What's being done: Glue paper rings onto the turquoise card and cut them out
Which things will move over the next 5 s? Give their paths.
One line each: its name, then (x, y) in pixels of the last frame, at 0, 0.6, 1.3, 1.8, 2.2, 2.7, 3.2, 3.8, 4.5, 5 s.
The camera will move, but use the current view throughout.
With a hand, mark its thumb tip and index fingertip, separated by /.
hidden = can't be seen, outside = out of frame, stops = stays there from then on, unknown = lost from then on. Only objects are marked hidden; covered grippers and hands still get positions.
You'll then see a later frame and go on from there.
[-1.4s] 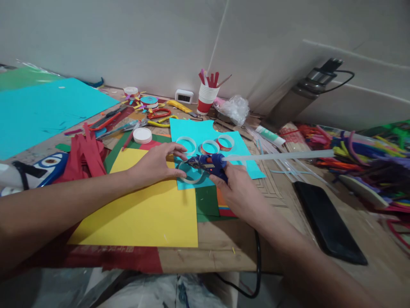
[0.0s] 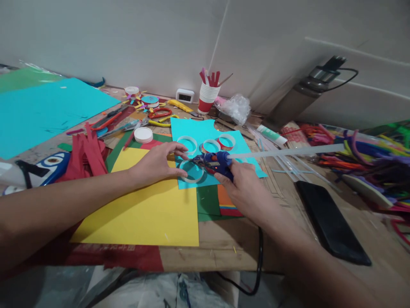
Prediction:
blue hot glue gun: (218, 162) (212, 166) (220, 161) (220, 159) (218, 160) (215, 162) (216, 161) (217, 165) (231, 156) (233, 156)
left hand: (190, 176)/(187, 152) (189, 175)/(187, 152) (189, 163)/(186, 153) (188, 164)/(186, 156) (187, 164)/(186, 156) (186, 164)/(185, 156) (185, 163)/(185, 156) (185, 164)/(186, 156) (185, 160)/(185, 156) (178, 131)/(182, 130)
right hand: (218, 172)/(219, 174) (210, 177)/(207, 172) (217, 173)/(215, 168) (217, 171)/(213, 162) (217, 172)/(216, 171) (214, 172)/(213, 171) (215, 173)/(212, 167) (216, 178)/(216, 179) (226, 168)/(219, 162) (229, 167)/(224, 163)

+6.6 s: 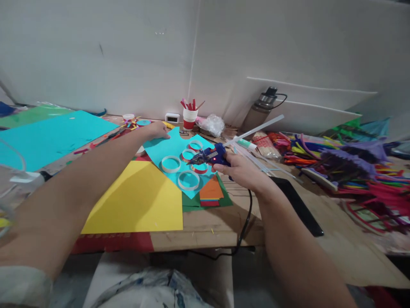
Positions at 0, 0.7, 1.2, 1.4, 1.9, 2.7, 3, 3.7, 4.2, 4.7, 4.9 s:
blue hot glue gun: (215, 155) (217, 159) (221, 159) (220, 160) (217, 163) (218, 162) (221, 162) (228, 161) (236, 153) (234, 144) (234, 144)
turquoise card with notched edge: (180, 157) (177, 155) (179, 154) (179, 153) (180, 158) (180, 160) (181, 160) (183, 162) (184, 163) (183, 166) (181, 169)
left hand: (169, 139)/(166, 137) (190, 180)/(192, 161) (190, 183)/(194, 166) (190, 182)/(194, 166) (174, 153)/(173, 149) (177, 176)/(183, 161) (183, 179)/(187, 162) (180, 149)/(180, 148) (176, 150)/(175, 151) (174, 153)/(172, 158) (173, 154)/(171, 160)
right hand: (212, 164)/(210, 162) (216, 168)/(216, 166) (218, 168)/(218, 168) (217, 169)/(219, 170) (213, 171)/(212, 169) (214, 171)/(215, 172) (217, 170)/(218, 169) (225, 169)/(229, 173) (230, 160)/(228, 161) (228, 153)/(228, 155) (227, 152)/(228, 156)

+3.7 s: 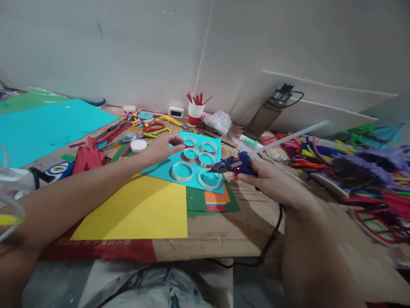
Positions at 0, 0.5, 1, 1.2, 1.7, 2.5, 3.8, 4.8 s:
blue hot glue gun: (239, 163) (247, 155) (246, 146) (246, 145) (244, 145) (242, 147) (255, 142) (252, 144)
left hand: (186, 147)/(184, 146) (180, 148)/(179, 149) (179, 151)/(176, 156) (177, 152)/(174, 158) (192, 149)/(189, 139) (184, 151)/(185, 152) (215, 143)/(215, 141) (205, 164)/(209, 154)
right hand: (236, 173)/(238, 176) (241, 163)/(238, 163) (240, 155)/(238, 156) (239, 154)/(238, 158) (238, 154)/(235, 156) (236, 155)/(236, 158) (246, 149)/(245, 151) (242, 152)/(241, 156)

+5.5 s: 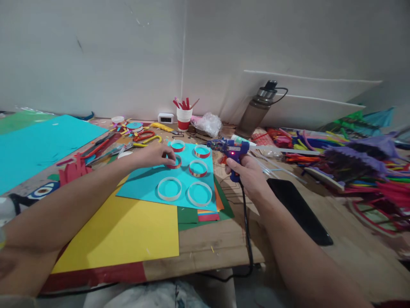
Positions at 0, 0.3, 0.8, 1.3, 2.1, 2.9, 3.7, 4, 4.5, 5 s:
blue hot glue gun: (234, 150) (234, 150) (237, 149) (238, 147) (236, 149) hidden (231, 152) (228, 153) stops
left hand: (176, 163)/(174, 163) (174, 165)/(171, 166) (183, 160)/(182, 158) (196, 170)/(199, 164) (198, 173)/(199, 167) (196, 176)/(195, 171) (175, 143)/(174, 138) (173, 145)/(172, 142) stops

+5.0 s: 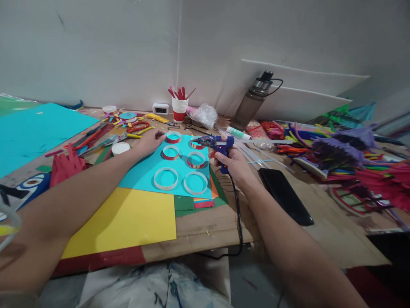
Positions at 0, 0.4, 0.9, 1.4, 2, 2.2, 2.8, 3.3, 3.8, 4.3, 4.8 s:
blue hot glue gun: (221, 145) (223, 138) (233, 130) (225, 119) (219, 120) (219, 121) (219, 123) (221, 119) (238, 129) (244, 148) (239, 163)
left hand: (166, 136)/(166, 136) (166, 137)/(165, 136) (180, 137)/(181, 136) (194, 160)/(198, 152) (194, 162)/(197, 153) (196, 165)/(199, 154) (197, 168)/(195, 156) (199, 158)/(195, 147) (193, 147)/(191, 142) (189, 147)/(189, 144) (179, 156)/(177, 152)
right hand: (214, 152)/(216, 154) (213, 151)/(215, 154) (223, 146)/(222, 149) (223, 146)/(223, 151) (221, 147)/(221, 152) (221, 148)/(221, 153) (221, 148)/(221, 154) (223, 146)/(224, 151) (227, 150)/(227, 146) (231, 154)/(228, 144) (231, 158)/(226, 148)

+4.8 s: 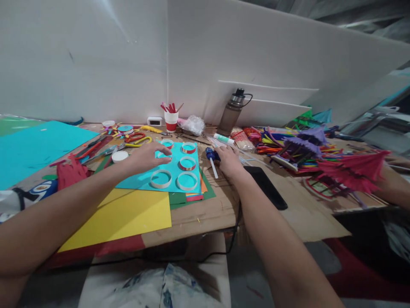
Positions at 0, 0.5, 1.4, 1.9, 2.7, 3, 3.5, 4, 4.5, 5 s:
blue hot glue gun: (212, 155) (199, 159) stops
turquoise card with notched edge: (165, 169) (165, 169) (164, 168) (164, 169) (156, 175) (153, 178) (158, 179) (160, 184) stops
left hand: (172, 159)/(170, 156) (149, 153)/(148, 154) (147, 165)/(143, 164) (146, 166)/(142, 163) (137, 156)/(134, 158) (137, 155)/(135, 158) (133, 151)/(127, 158) (140, 160)/(131, 167) (139, 158)/(132, 165) (125, 146)/(124, 151)
right hand: (218, 160)/(213, 152) (225, 165)/(215, 155) (193, 156)/(193, 149) unknown

